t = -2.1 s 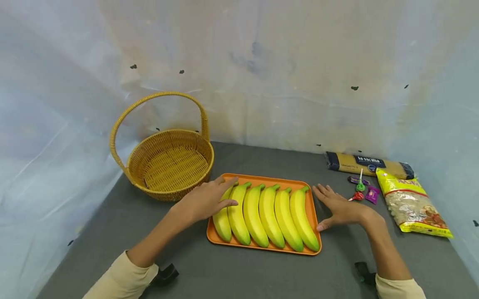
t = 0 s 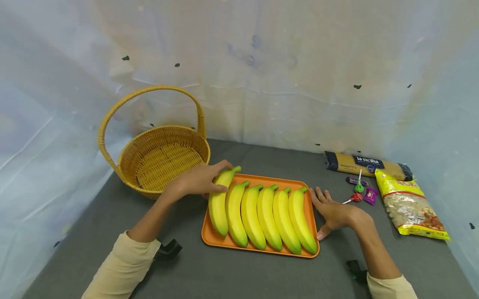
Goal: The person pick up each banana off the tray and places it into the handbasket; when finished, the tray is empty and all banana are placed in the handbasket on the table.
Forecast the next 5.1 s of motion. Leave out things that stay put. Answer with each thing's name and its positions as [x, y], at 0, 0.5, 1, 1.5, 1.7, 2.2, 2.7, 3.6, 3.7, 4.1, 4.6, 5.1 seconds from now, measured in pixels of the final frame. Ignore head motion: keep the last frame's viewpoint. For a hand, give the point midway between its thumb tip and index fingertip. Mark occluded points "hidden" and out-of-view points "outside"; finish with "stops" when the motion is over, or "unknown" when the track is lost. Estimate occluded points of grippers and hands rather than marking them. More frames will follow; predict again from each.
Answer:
yellow banana: [218, 201] [208, 167] [170, 140] [157, 144] [154, 148] [152, 152] [149, 156] [139, 165] stops
left hand: [227, 180] [218, 148] [179, 124] [161, 136] [153, 149] [149, 152] [150, 151] [196, 147] [205, 153] [234, 178] [244, 196] [243, 196]

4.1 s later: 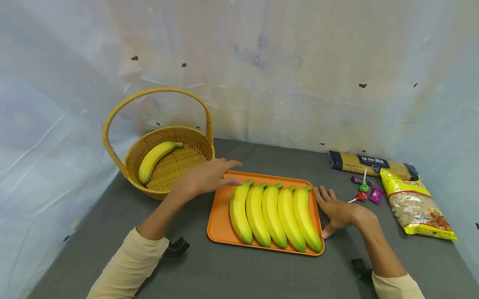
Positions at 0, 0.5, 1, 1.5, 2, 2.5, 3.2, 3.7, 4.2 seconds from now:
yellow banana: [238, 212] [239, 212] [237, 212] [236, 202] [227, 172] [205, 151] [176, 144] [161, 155] [165, 161]
left hand: [239, 176] [249, 194] [247, 194] [246, 183] [233, 160] [209, 143] [180, 135] [160, 146] [166, 157]

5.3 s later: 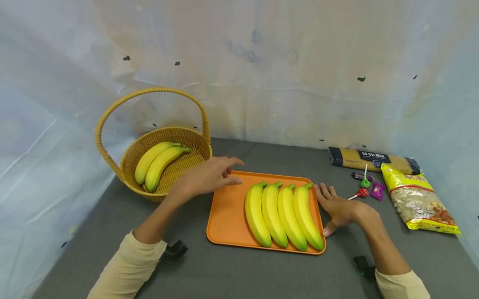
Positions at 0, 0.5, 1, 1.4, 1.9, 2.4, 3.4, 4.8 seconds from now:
yellow banana: [254, 214] [252, 213] [237, 195] [221, 166] [179, 154] [170, 168] stops
yellow banana: [270, 214] [270, 214] [270, 214] [270, 214] [270, 214] [270, 214] [270, 214] [260, 207]
left hand: [239, 174] [252, 212] [240, 193] [219, 163] [181, 149] [171, 167] [181, 167] [266, 182]

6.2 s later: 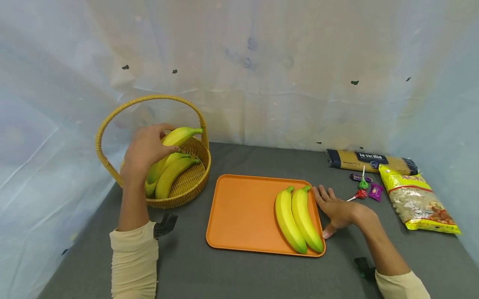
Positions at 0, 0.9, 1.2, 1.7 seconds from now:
yellow banana: [165, 149] [151, 149] [151, 149] [158, 143]
left hand: [174, 138] [145, 148] [145, 148] [161, 140]

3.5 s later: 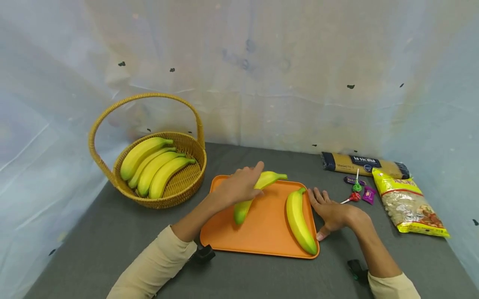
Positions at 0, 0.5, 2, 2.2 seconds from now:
yellow banana: [251, 191] [234, 163] [152, 154] [155, 154]
left hand: [260, 187] [235, 160] [152, 152] [158, 148]

